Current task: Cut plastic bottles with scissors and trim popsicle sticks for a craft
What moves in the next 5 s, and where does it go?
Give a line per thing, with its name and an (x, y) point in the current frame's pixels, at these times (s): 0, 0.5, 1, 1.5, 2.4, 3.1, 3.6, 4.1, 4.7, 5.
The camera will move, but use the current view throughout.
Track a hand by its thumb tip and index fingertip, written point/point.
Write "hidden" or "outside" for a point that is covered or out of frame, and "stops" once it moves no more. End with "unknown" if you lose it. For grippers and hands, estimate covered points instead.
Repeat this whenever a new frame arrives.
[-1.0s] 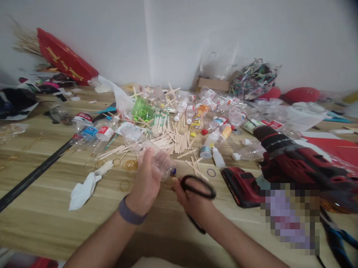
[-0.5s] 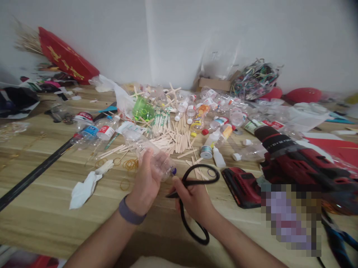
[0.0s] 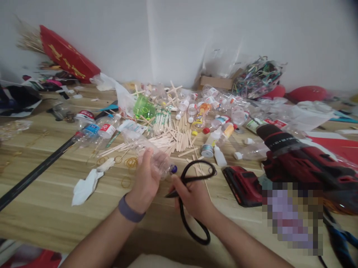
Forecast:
large black scissors: (187, 192) (187, 192) (187, 195) (184, 196) (180, 194) (186, 195) (184, 195) (183, 195) (178, 197) (184, 196)
right hand: (172, 174)/(170, 194) (172, 175)/(169, 197) (173, 176)/(168, 200) (172, 176)/(167, 200) (169, 184)/(174, 196) (173, 175)/(166, 202) (171, 176)/(166, 202) (171, 176)/(166, 202) (167, 185)/(173, 199) (169, 178)/(167, 202)

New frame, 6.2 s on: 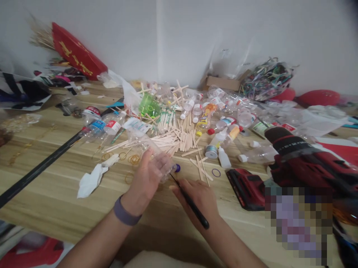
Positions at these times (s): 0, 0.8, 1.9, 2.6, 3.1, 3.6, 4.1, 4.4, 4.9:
large black scissors: (186, 197) (185, 197) (184, 195) (186, 197) (192, 188) (189, 191) (186, 191) (186, 199) (186, 199)
right hand: (172, 183)/(176, 185) (179, 183)/(173, 175) (182, 185)/(176, 178) (183, 187)/(177, 178) (178, 179)/(175, 191) (177, 179)/(174, 183) (174, 181)/(173, 185) (174, 175)/(165, 194) (172, 176)/(165, 195)

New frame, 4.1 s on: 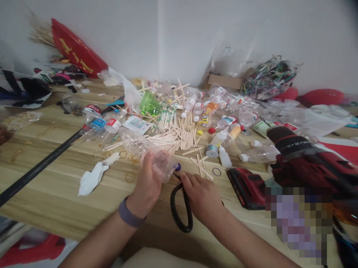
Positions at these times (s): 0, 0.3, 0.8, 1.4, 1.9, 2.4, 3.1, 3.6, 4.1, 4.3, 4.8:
large black scissors: (186, 191) (186, 198) (186, 198) (182, 195) (185, 191) (187, 192) (184, 196) (189, 202) (183, 195) (189, 200) (189, 201)
right hand: (174, 180)/(173, 185) (175, 175)/(165, 194) (173, 175)/(165, 195) (173, 184)/(169, 188) (171, 182)/(170, 192) (172, 182)/(168, 192) (175, 187)/(172, 189) (176, 176)/(167, 196) (178, 187)/(174, 186) (175, 175)/(166, 195) (173, 179)/(170, 197)

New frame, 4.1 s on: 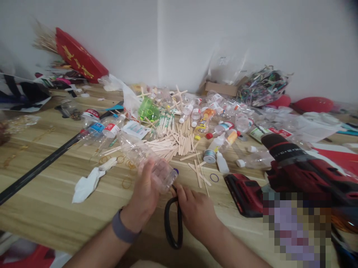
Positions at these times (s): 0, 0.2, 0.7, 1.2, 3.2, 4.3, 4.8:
large black scissors: (180, 202) (185, 207) (185, 208) (181, 205) (189, 206) (187, 213) (186, 211)
right hand: (174, 194)/(171, 192) (172, 181)/(162, 202) (170, 185)/(167, 204) (171, 192)/(170, 202) (171, 190)/(168, 205) (174, 183)/(163, 208) (173, 181)/(164, 206)

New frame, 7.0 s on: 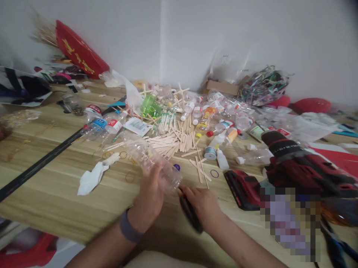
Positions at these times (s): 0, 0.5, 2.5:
clear plastic bottle without label: (155, 163) (102, 140) (152, 169)
large black scissors: (187, 203) (199, 227) (176, 193)
left hand: (160, 158)/(164, 162) (109, 139)/(125, 137) (149, 164)/(160, 164)
right hand: (175, 189)/(175, 198) (189, 212)/(183, 210) (193, 255)/(187, 222)

